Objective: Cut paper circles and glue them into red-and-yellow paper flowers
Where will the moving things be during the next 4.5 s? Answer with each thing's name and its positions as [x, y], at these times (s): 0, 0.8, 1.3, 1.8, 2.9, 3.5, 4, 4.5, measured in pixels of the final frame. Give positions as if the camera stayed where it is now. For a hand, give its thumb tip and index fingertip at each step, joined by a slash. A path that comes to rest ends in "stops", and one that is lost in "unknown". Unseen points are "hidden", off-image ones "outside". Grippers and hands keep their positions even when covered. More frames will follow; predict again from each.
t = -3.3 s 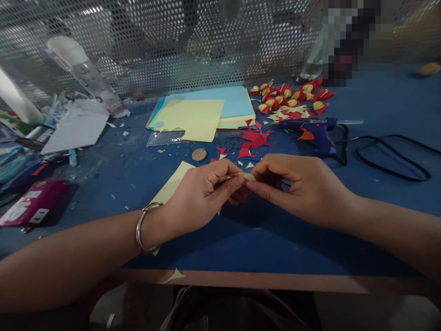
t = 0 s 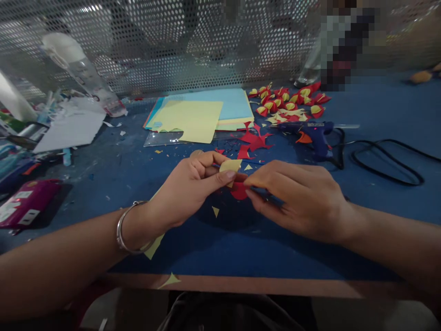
small yellow paper piece: [231, 166] [237, 178] [241, 176] [240, 178] [236, 183] [238, 187] [246, 180] [251, 214]
left hand: [242, 173]/[233, 175] [256, 182]/[238, 184] [251, 176]/[246, 182] [251, 195]/[247, 189] [255, 204]/[242, 199] [260, 199]/[243, 204] [235, 185]/[240, 190] [238, 192]/[239, 182]
right hand: [254, 191]/[246, 195] [246, 194]/[244, 201] [252, 180]/[251, 186] [249, 178]/[253, 185] [250, 179]/[252, 187] [249, 184]/[253, 192] [255, 176]/[263, 185] [257, 198]/[263, 205]

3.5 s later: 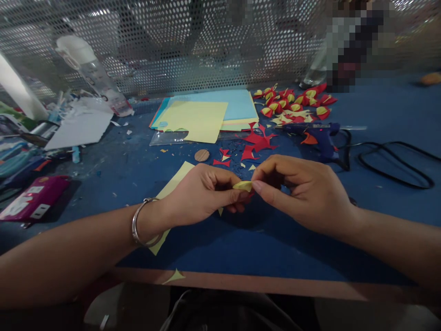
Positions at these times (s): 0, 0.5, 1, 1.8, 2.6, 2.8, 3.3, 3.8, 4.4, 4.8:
small yellow paper piece: [243, 186] [251, 179] [255, 214] stops
red paper circle: [246, 191] [246, 191] [246, 191] [244, 189] [241, 187] [238, 177] [233, 175] [241, 176] [245, 172] [245, 173]
left hand: [265, 198]/[248, 204] [240, 185]/[244, 190] [242, 192]/[243, 182] [243, 192]/[249, 168] [243, 188]/[252, 162] [247, 176]/[245, 166] [247, 165]/[237, 169] [260, 191]/[247, 177] [252, 174]/[246, 177] [247, 170]/[244, 176]
right hand: [254, 183]/[258, 191] [260, 176]/[268, 185] [261, 198]/[267, 205] [256, 184]/[255, 184] [249, 180]/[249, 184] [254, 178]/[246, 175] [253, 181]/[244, 183] [256, 173]/[255, 181] [253, 175]/[254, 177] [251, 177]/[252, 183]

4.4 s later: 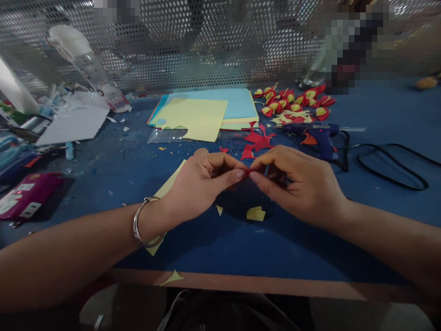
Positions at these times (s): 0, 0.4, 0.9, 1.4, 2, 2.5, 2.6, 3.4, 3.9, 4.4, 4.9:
red paper circle: [247, 171] [248, 172] [242, 175] [244, 179] [245, 177] [251, 179] [252, 183] [245, 174] stops
left hand: [253, 174]/[246, 176] [248, 170]/[245, 175] [248, 185]/[247, 168] [249, 190]/[245, 167] [246, 188]/[241, 161] [244, 183]/[241, 164] [251, 190]/[246, 175] [252, 177]/[249, 177] [252, 189]/[247, 183] [254, 188]/[247, 183] [250, 190]/[245, 184]
right hand: [254, 174]/[254, 177] [251, 176]/[252, 183] [248, 178]/[252, 187] [252, 185]/[255, 191] [254, 184]/[259, 191] [262, 185]/[265, 192] [259, 189]/[262, 197] [255, 182]/[248, 187] [252, 179]/[256, 184] [251, 178]/[255, 181] [251, 179]/[251, 181]

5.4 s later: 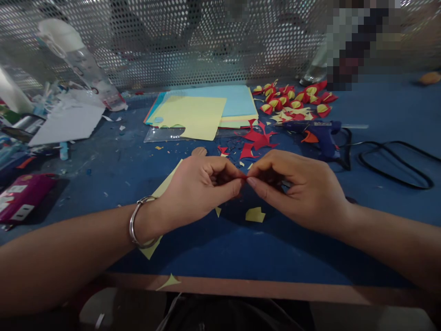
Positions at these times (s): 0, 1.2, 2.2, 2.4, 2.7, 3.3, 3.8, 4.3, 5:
red paper circle: [245, 177] [248, 174] [247, 173] [246, 170] [247, 171] [256, 154] [252, 157] stops
left hand: [242, 186]/[241, 187] [245, 177]/[246, 181] [254, 175]/[246, 178] [259, 173]/[243, 176] [250, 172]/[242, 180] [257, 158]/[257, 159] [260, 158]/[250, 162] [255, 158]/[248, 160] [254, 162]/[249, 161]
right hand: [251, 179]/[251, 185] [242, 181]/[252, 183] [246, 179]/[254, 184] [246, 177]/[252, 183] [247, 175]/[252, 185] [264, 157]/[268, 167] [259, 159]/[261, 167] [258, 158]/[259, 168] [256, 155]/[257, 166]

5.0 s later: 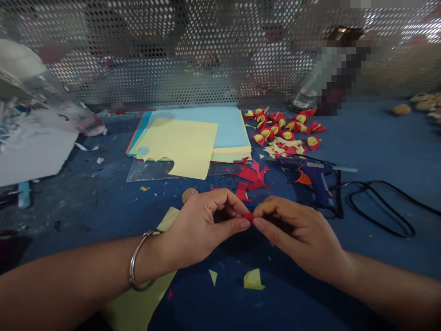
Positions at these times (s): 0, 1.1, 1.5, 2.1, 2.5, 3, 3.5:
red paper circle: [249, 217] [248, 216] [248, 218] [248, 214] [249, 212] [246, 205] [240, 196]
left hand: [252, 224]/[247, 219] [246, 218]/[236, 220] [249, 222]/[239, 225] [248, 216]/[243, 225] [250, 210]/[243, 220] [243, 205]/[241, 212] [240, 196]/[236, 201]
right hand: [254, 217]/[255, 226] [252, 216]/[255, 229] [252, 216]/[258, 231] [254, 213]/[255, 228] [259, 211]/[257, 224] [287, 220]/[288, 223] [291, 218]/[290, 220]

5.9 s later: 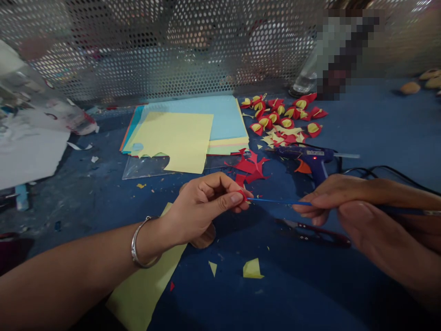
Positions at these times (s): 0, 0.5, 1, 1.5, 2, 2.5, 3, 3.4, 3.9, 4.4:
small yellow paper piece: [252, 269] [252, 269] [252, 269] [252, 269] [252, 269] [257, 276] [252, 220] [260, 226] [257, 233] [257, 223]
red paper circle: [245, 195] [244, 195] [237, 196] [247, 210] [252, 225] [262, 216] [270, 219] [262, 224] [257, 229] [253, 225]
thin blue stick tool: [303, 203] [302, 207] [318, 190] [268, 205] stops
left hand: [248, 194]/[240, 198] [248, 193]/[238, 199] [233, 197]/[231, 204] [248, 214]/[240, 206] [249, 229]/[249, 222] [251, 281]/[249, 280] [232, 220]/[242, 226] [253, 228]/[252, 226] [260, 231]/[246, 212] [262, 228]/[245, 208]
right hand: [334, 203]/[312, 206] [324, 211]/[300, 217] [296, 188]/[328, 208] [269, 211]/[269, 212] [260, 223]/[265, 233] [276, 212]/[278, 223] [285, 216]/[284, 227] [273, 224]/[278, 238] [269, 231]/[274, 244] [265, 231]/[268, 240]

